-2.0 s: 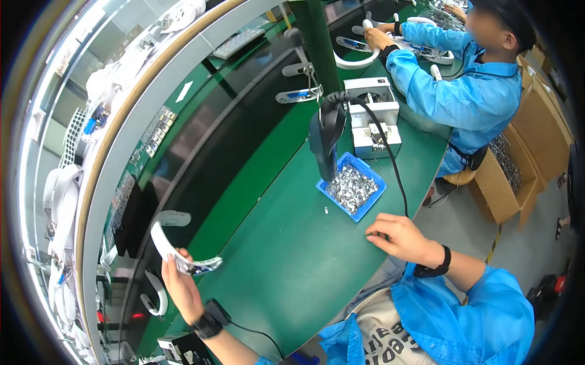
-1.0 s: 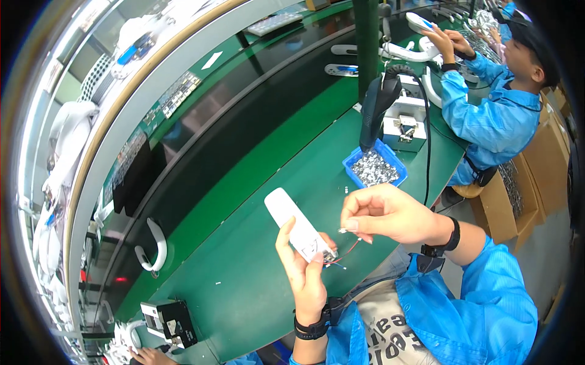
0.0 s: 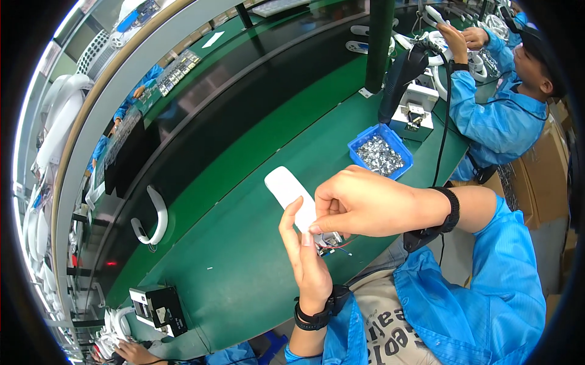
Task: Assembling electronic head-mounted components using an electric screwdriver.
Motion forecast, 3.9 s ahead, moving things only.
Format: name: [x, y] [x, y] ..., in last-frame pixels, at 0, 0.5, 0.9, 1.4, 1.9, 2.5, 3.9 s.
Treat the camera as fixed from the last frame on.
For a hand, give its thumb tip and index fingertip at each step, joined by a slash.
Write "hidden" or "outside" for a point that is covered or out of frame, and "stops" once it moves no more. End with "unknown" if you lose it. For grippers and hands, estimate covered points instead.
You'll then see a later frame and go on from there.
white curved headband with wires: [292, 197] [289, 200] [288, 203] [286, 205] [292, 209] [292, 215] [290, 224]
left hand: [309, 231]/[293, 199] [299, 233]/[287, 204] [298, 234]/[282, 205] [298, 237]/[287, 208] [304, 235]/[289, 206] [310, 245]/[290, 221] [310, 253]/[294, 232]
right hand: [315, 230]/[331, 223] [313, 230]/[325, 223] [324, 236]/[317, 229] [327, 241]/[325, 234] [360, 194]/[358, 191] [342, 244]/[334, 232] [368, 223]/[362, 209]

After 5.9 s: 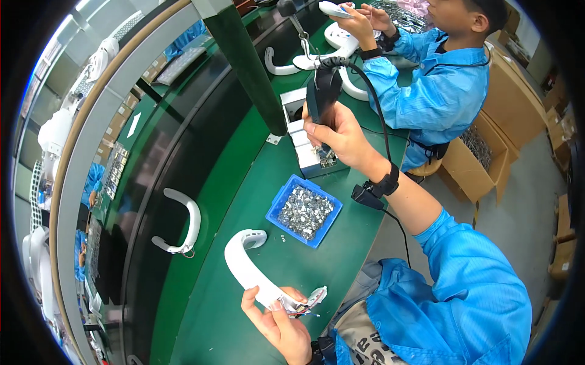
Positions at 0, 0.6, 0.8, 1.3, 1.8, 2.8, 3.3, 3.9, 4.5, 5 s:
white curved headband with wires: [249, 270] [258, 270] [259, 270] [254, 271] [256, 268] [238, 250] [313, 296] [263, 268] [260, 266] [266, 264]
black electric screwdriver: [323, 102] [320, 139] [338, 174] [331, 117] [335, 121] [272, 311] [257, 319] [351, 116] [332, 119] [370, 197]
left hand: [274, 300]/[253, 285] [280, 294]/[262, 278] [280, 292]/[265, 275] [279, 295]/[262, 278] [280, 296]/[262, 280] [285, 288]/[267, 272] [289, 289]/[268, 271] [285, 288]/[271, 273] [284, 290]/[267, 274] [300, 286]/[293, 272]
right hand: [306, 130]/[304, 121] [304, 171]/[292, 133] [340, 179]/[294, 146] [363, 95]/[311, 115] [371, 91]/[315, 124] [358, 277]/[235, 303] [304, 307]/[247, 312] [408, 87]/[328, 123] [363, 91]/[315, 125] [459, 122]/[332, 212]

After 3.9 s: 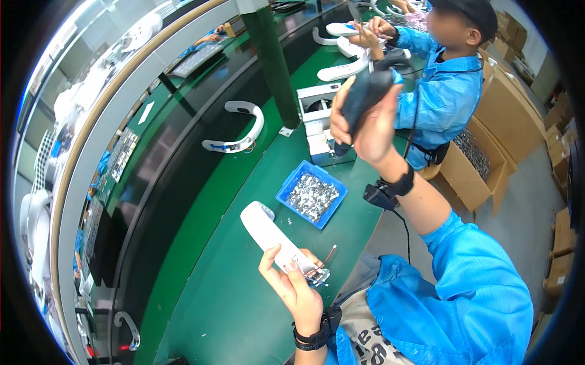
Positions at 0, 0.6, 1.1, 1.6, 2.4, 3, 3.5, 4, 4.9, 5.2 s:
white curved headband with wires: [271, 239] [268, 237] [274, 234] [275, 231] [273, 232] [275, 225] [279, 219] [266, 250] [224, 271] [222, 271]
black electric screwdriver: [362, 102] [345, 108] [378, 144] [357, 158] [367, 202] [294, 266] [289, 247] [344, 233] [243, 139] [243, 139]
left hand: [290, 260]/[278, 244] [289, 263]/[274, 246] [306, 257]/[299, 245] [316, 253]/[320, 249] [318, 258]/[280, 238] [305, 262]/[285, 235] [322, 273]/[295, 236] [275, 274]/[285, 253] [223, 293]/[237, 266] [223, 295]/[241, 272]
right hand: [410, 83]/[342, 109] [372, 87]/[328, 114] [447, 104]/[349, 159] [423, 110]/[334, 178] [465, 165]/[342, 215] [413, 231]/[325, 266] [260, 248]/[270, 254] [472, 175]/[319, 199] [286, 270]/[275, 268] [291, 275]/[286, 273]

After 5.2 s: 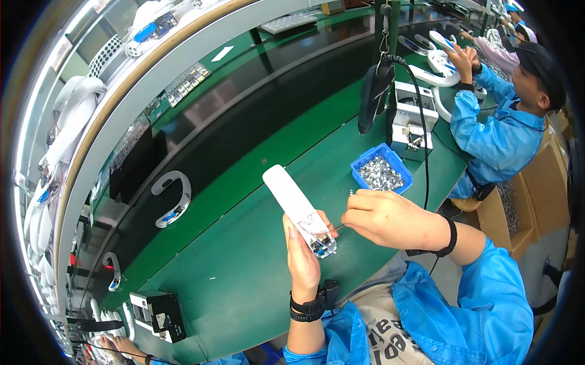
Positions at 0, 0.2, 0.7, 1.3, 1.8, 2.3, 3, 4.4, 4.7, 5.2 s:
white curved headband with wires: [293, 203] [291, 202] [291, 199] [289, 200] [285, 199] [285, 194] [277, 208] [256, 232] [253, 232] [187, 229]
left hand: [286, 225]/[309, 210] [286, 227]/[306, 209] [281, 233]/[303, 203] [279, 235]/[299, 203] [278, 236]/[298, 203] [293, 243]/[301, 210] [290, 258]/[291, 218] [280, 269]/[274, 242] [280, 270]/[271, 243] [187, 248]/[209, 248]
right hand: [357, 226]/[356, 221] [348, 245]/[347, 240] [327, 237]/[327, 230] [327, 242]/[325, 235] [323, 241]/[317, 235] [319, 240]/[312, 231] [312, 254]/[303, 245] [282, 271]/[268, 237] [277, 274]/[266, 240] [312, 268]/[303, 262]

